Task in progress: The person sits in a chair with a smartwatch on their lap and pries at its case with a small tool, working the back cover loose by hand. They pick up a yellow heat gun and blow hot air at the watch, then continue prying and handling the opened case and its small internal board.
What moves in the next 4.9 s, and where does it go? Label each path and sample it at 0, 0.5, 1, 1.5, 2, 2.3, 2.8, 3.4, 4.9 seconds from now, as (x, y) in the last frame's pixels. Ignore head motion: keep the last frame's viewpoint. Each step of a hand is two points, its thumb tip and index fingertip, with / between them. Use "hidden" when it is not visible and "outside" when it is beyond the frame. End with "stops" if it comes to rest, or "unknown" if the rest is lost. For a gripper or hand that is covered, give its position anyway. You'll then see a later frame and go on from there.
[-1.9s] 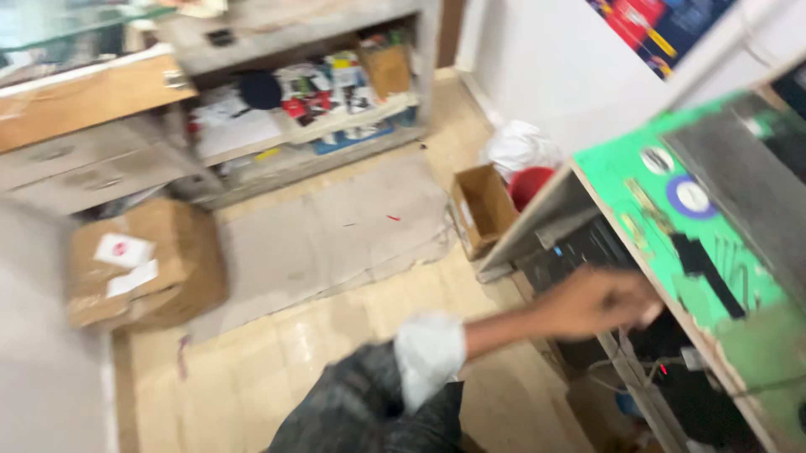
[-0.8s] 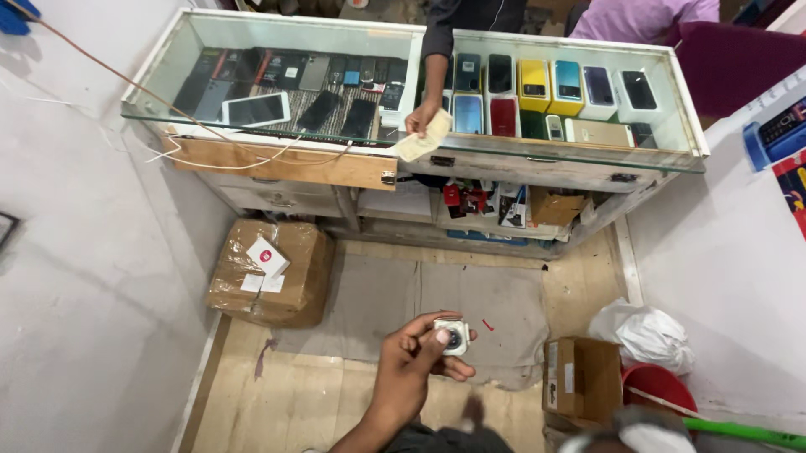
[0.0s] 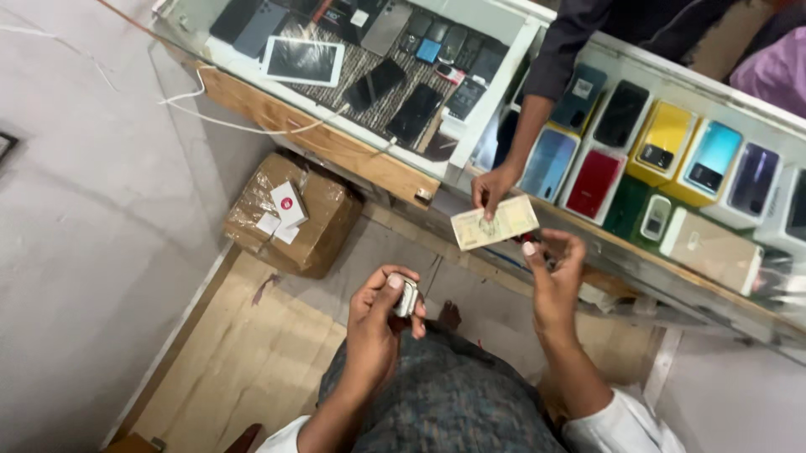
silver smartwatch body: (404, 297) (403, 215) (448, 203) hidden hidden hidden hidden (255, 321) (482, 173)
paper banknote: (495, 223) (488, 237) (486, 262) (505, 286) (489, 297) (459, 312) (362, 340) (324, 359) outside
left hand: (393, 277)/(414, 279) (410, 197)/(419, 204) (482, 207)/(483, 200) (532, 263)/(529, 256) (521, 281)/(514, 275) (476, 295)/(470, 290) (317, 326)/(318, 321) (272, 322)/(285, 308) (469, 149)/(481, 147)
right hand: (525, 243)/(549, 231) (490, 209)/(494, 198) (503, 232)/(507, 214) (561, 260)/(561, 256) (548, 273)/(547, 268) (505, 284)/(503, 278) (393, 309)/(356, 314) (304, 345)/(307, 328) outside

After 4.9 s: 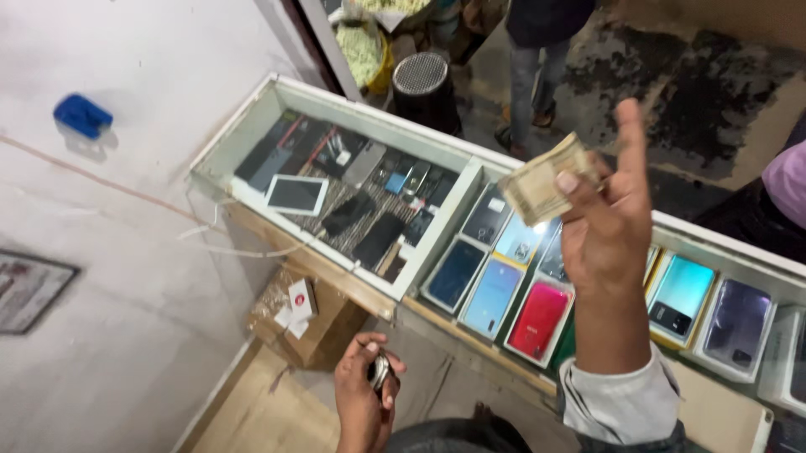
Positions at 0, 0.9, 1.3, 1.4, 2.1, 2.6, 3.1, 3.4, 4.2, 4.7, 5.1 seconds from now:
silver smartwatch body: (379, 371) (293, 382) (218, 423) (213, 427) (267, 411) (227, 441) outside outside outside outside outside
paper banknote: (549, 181) (413, 420) (398, 391) (400, 375) (373, 287) stops
left hand: (369, 345)/(383, 341) (285, 359)/(299, 359) (216, 406)/(234, 401) (206, 418)/(225, 413) (269, 407)/(271, 405) (220, 445)/(234, 432) outside outside outside outside outside
right hand: (561, 182)/(624, 107) (366, 388)/(367, 391) (343, 352)/(334, 357) (331, 343)/(319, 348) (353, 316)/(355, 317) (295, 443)/(300, 427) outside outside outside outside outside

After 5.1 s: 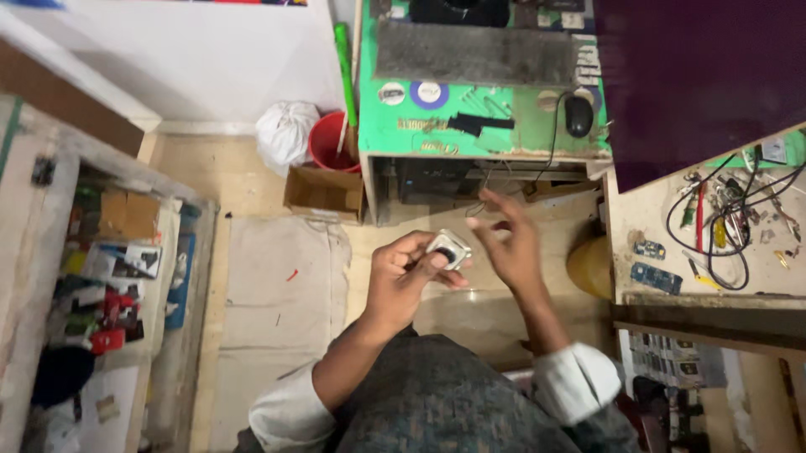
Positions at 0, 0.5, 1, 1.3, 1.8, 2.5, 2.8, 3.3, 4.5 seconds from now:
silver smartwatch body: (448, 250) (421, 165) (495, 183) (633, 220) (703, 248) (769, 229) (769, 226) (780, 245) (795, 256)
left hand: (441, 254)/(453, 245) (416, 167)/(427, 166) (489, 184)/(496, 186) (626, 217)/(626, 223) (705, 246)/(699, 248) (766, 226)/(761, 229) (768, 221)/(762, 224) (784, 237)/(774, 244) (800, 249)/(787, 251)
right hand: (467, 221)/(483, 187) (381, 89)/(423, 19) (556, 179)/(560, 171) outside/(783, 178) outside outside outside outside outside

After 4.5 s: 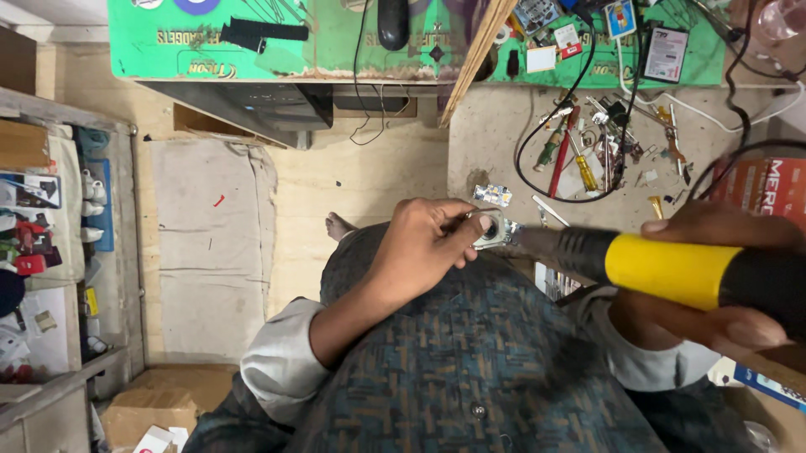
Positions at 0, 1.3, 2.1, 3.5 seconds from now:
yellow and black heat gun: (670, 269) (653, 282) (659, 280) (676, 280)
left hand: (487, 221)/(493, 220) (483, 227)/(486, 233) stops
right hand: (716, 295)/(708, 238) (718, 324)/(674, 247) (725, 289)/(686, 259) (771, 317)/(707, 231)

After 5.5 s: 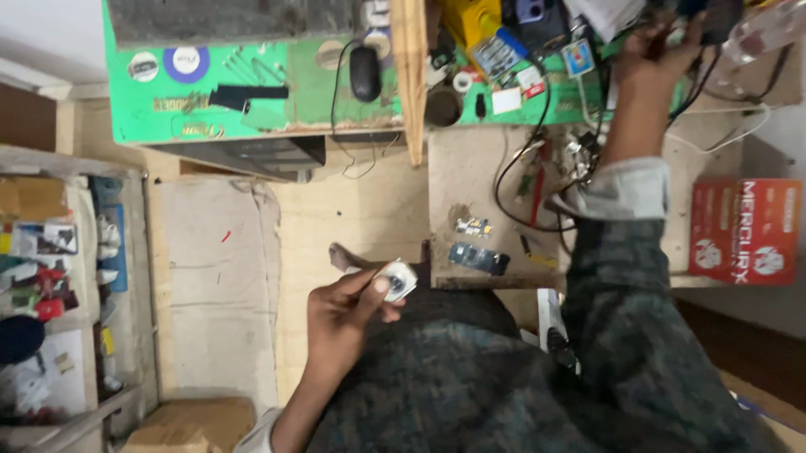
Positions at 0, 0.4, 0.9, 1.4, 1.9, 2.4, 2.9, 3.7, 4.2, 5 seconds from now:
silver smartwatch body: (395, 281) (397, 289) (395, 304) (387, 276) (397, 264) (402, 272) (397, 276) (397, 281) (403, 298) (382, 292)
small metal pry blade: (525, 243) (525, 243) (511, 239) (390, 295) hidden hidden hidden hidden (367, 296) (347, 292)
left hand: (382, 282)/(392, 266) (382, 287)/(398, 277) (377, 302)/(398, 295) (373, 278)/(388, 260) (378, 272)/(389, 252) (380, 277)/(392, 257) (382, 285)/(387, 257) (405, 290)/(407, 263) (401, 305)/(406, 281) (390, 300)/(386, 273)
right hand: outside (577, 204)/(574, 206) (526, 237)/(525, 233) (437, 287)/(440, 283) (425, 272)/(423, 247) (435, 275)/(431, 245) (426, 277)/(422, 251) (443, 291)/(423, 271) (422, 301)/(422, 274) (403, 297)/(404, 274)

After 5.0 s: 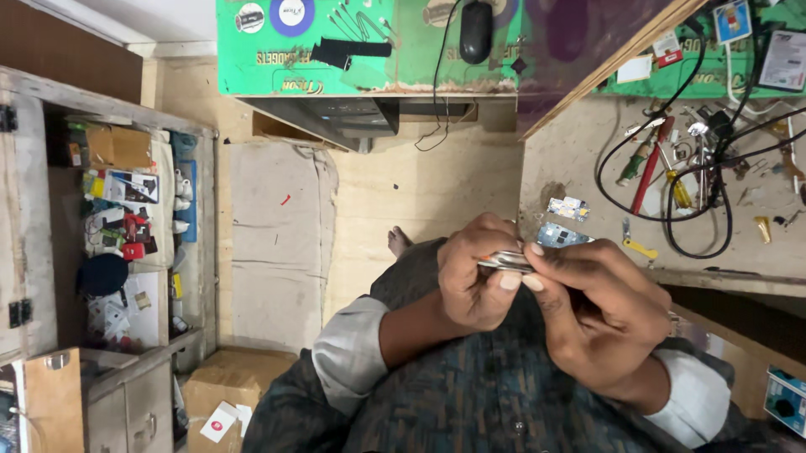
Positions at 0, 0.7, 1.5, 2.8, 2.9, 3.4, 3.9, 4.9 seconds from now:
silver smartwatch body: (508, 262) (506, 254) (505, 242) (495, 248) (496, 248) (512, 238) (523, 248) (504, 233)
small metal pry blade: (524, 250) (529, 248) (527, 236) (519, 242) (520, 243) (584, 245) (581, 242) (538, 231)
left hand: (517, 270)/(511, 243) (520, 260)/(514, 238) (517, 250)/(514, 229) (506, 256)/(503, 235) (507, 255)/(505, 235) (509, 248)/(523, 226) (522, 246)/(537, 234) (505, 193)/(509, 239)
right hand: (530, 268)/(538, 245) (530, 263)/(542, 237) (529, 253)/(538, 227) (518, 262)/(530, 233) (518, 261)/(533, 231) (569, 254)/(570, 223) (560, 252)/(576, 244) (535, 242)/(538, 208)

